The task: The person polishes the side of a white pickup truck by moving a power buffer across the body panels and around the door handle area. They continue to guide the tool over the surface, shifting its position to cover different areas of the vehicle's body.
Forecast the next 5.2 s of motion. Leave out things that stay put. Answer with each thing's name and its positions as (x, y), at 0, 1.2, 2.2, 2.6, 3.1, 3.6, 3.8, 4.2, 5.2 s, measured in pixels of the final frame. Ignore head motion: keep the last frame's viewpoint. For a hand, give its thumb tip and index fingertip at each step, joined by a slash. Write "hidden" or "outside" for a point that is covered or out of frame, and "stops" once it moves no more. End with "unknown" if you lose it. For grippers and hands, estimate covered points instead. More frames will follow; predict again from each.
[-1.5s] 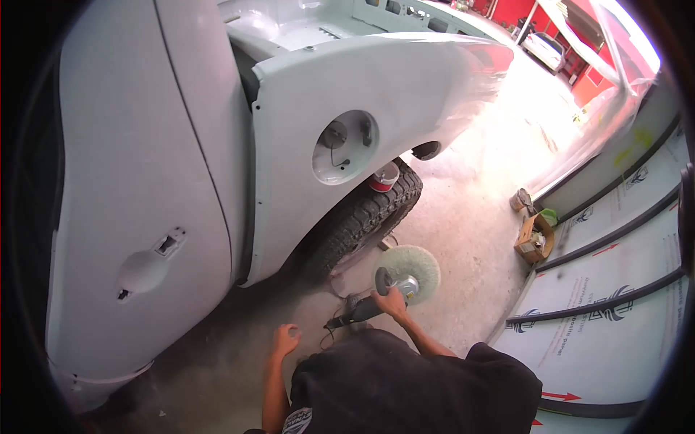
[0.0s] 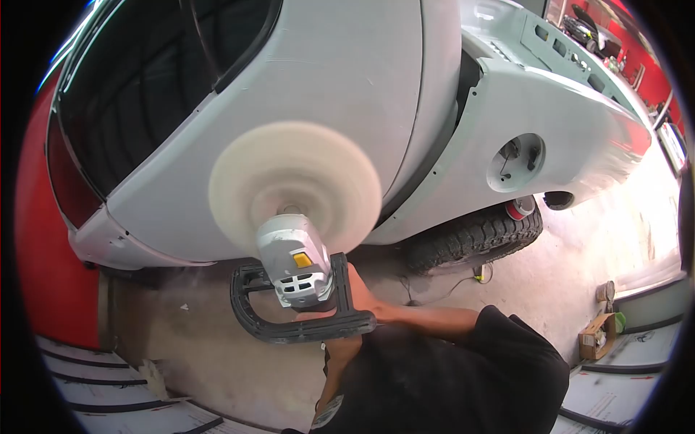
rotary power buffer with wool pad: (299, 266) (352, 240) (373, 239) (369, 223) (382, 221) (381, 224) (366, 235) (317, 237) (305, 221)
left hand: (362, 324)/(347, 315) (326, 323)/(296, 281) (337, 320)/(316, 272) (330, 305)/(303, 262) (337, 302)/(315, 254) (341, 304)/(317, 259) (328, 313)/(302, 272) (303, 319)/(273, 284) (298, 309)/(265, 274)

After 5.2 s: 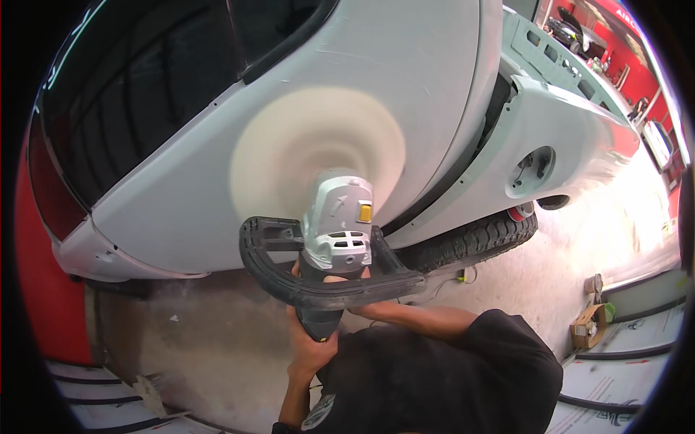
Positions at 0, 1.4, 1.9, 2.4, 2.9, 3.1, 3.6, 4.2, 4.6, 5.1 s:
rotary power buffer with wool pad: (337, 233) (298, 196) (331, 164) (324, 156) (281, 214) (303, 193) (274, 207) (324, 163) (272, 207) (305, 177)
left hand: (334, 328)/(296, 294) (332, 337)/(271, 297) (349, 321)/(286, 271) (347, 313)/(286, 264) (339, 334)/(276, 304) (347, 327)/(282, 292) (340, 341)/(285, 314) (353, 323)/(299, 280) (332, 344)/(275, 315) (345, 325)/(289, 287)

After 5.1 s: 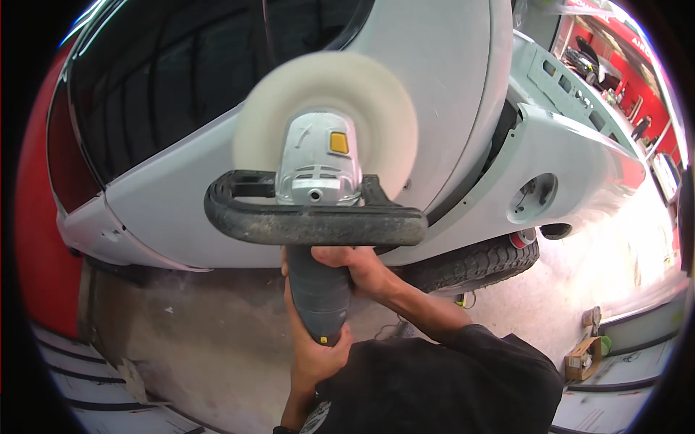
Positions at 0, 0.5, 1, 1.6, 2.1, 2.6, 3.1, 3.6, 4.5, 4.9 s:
rotary power buffer with wool pad: (319, 180) (329, 211) (349, 233) (398, 237) (338, 241) (422, 241) (338, 222) (412, 230) (405, 233) (425, 225)
left hand: (339, 325)/(291, 281) (338, 328)/(292, 284) (334, 332)/(296, 288) (357, 325)/(332, 278) (322, 331)/(292, 295) (372, 323)/(355, 275) (326, 322)/(294, 285) (364, 314)/(345, 265) (371, 324)/(346, 283) (385, 319)/(361, 276)

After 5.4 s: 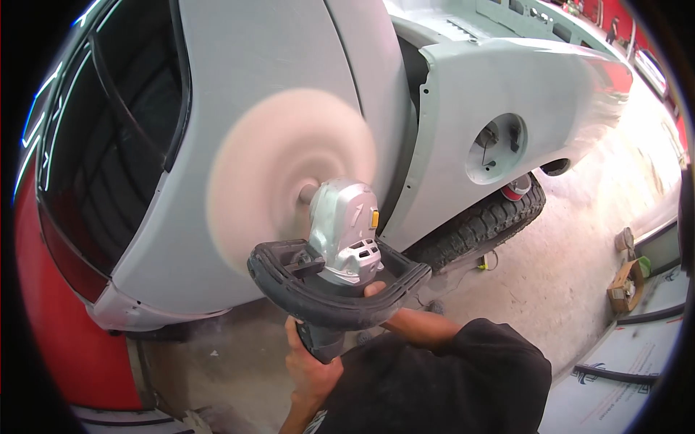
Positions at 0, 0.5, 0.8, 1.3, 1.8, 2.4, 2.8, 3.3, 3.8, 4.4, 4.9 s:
rotary power buffer with wool pad: (340, 243) (319, 194) (305, 163) (265, 89) (209, 20) outside hidden outside (217, 42) outside (253, 85)
left hand: (333, 343)/(287, 314) (324, 336)/(262, 293) (321, 327)/(249, 278) (298, 307)/(208, 244) (242, 272)/(148, 197) (160, 177)/(97, 103) (133, 128)/(99, 69) (142, 170)/(103, 103) (200, 270)/(132, 182) (137, 154)/(106, 91) (236, 294)/(172, 205)
right hand: (309, 289)/(282, 290) (314, 259)/(264, 269) (343, 221)/(264, 247) (291, 148)/(211, 170) (214, 3)/(162, 59) unknown

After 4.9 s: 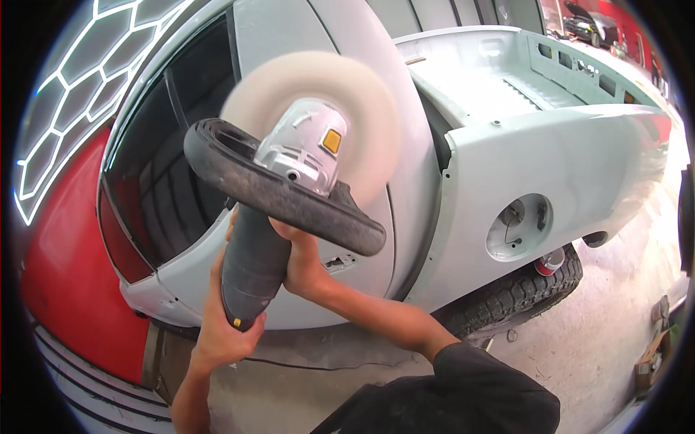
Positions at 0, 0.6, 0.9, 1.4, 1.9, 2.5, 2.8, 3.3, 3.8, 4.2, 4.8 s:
rotary power buffer with wool pad: (293, 174) (224, 105) (282, 164) (333, 277) (343, 268) (350, 265) (349, 261) (349, 282) (348, 258) (335, 306) (363, 285)
left hand: (260, 315)/(228, 245) (208, 252)/(173, 186) (248, 306)/(220, 241) (289, 356)/(268, 312) (298, 348)/(275, 305) (304, 351)/(277, 306) (302, 355)/(277, 307) (304, 364)/(280, 319) (305, 349)/(275, 304) (311, 373)/(293, 346) (329, 365)/(309, 331)
right hand: (271, 214)/(243, 207) (204, 96)/(191, 109) (256, 210)/(241, 199) (298, 315)/(289, 310) (308, 300)/(301, 294) (318, 306)/(310, 302) (317, 308)/(308, 303) (318, 321)/(309, 317) (319, 301)/(310, 297) (304, 336)/(298, 332) (343, 322)/(341, 316)

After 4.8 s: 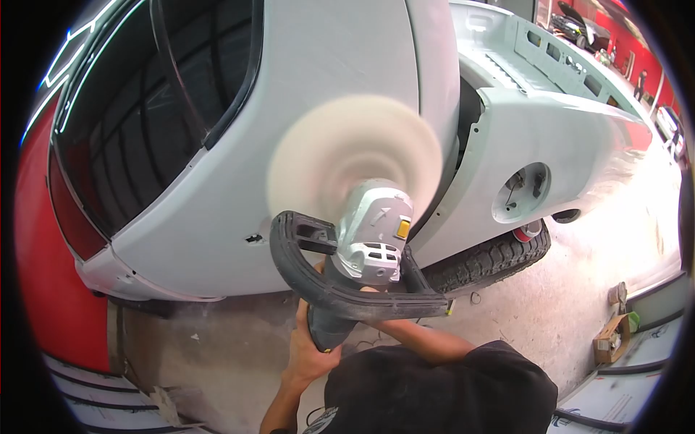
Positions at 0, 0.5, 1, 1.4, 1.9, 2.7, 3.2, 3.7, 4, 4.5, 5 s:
rotary power buffer with wool pad: (368, 242) (293, 233) (360, 221) (303, 211) (259, 208) (239, 182) (241, 243) (242, 256) (258, 227) (247, 239) (260, 244)
left hand: (338, 338)/(312, 301) (309, 338)/(264, 306) (334, 330)/(298, 284) (308, 333)/(264, 288) (291, 333)/(243, 292) (285, 323)/(230, 284) (289, 354)/(238, 322) (294, 361)/(244, 331) (302, 352)/(249, 316) (301, 362)/(242, 329) (308, 356)/(252, 325)
right hand: (343, 285)/(338, 279) (279, 288)/(276, 276) (345, 282)/(346, 271) (293, 283)/(288, 276) (256, 270)/(253, 259) (230, 254)/(234, 225) (239, 303)/(234, 292) (244, 309)/(241, 297) (259, 290)/(251, 283) (258, 300)/(250, 292) (268, 297)/(262, 285)

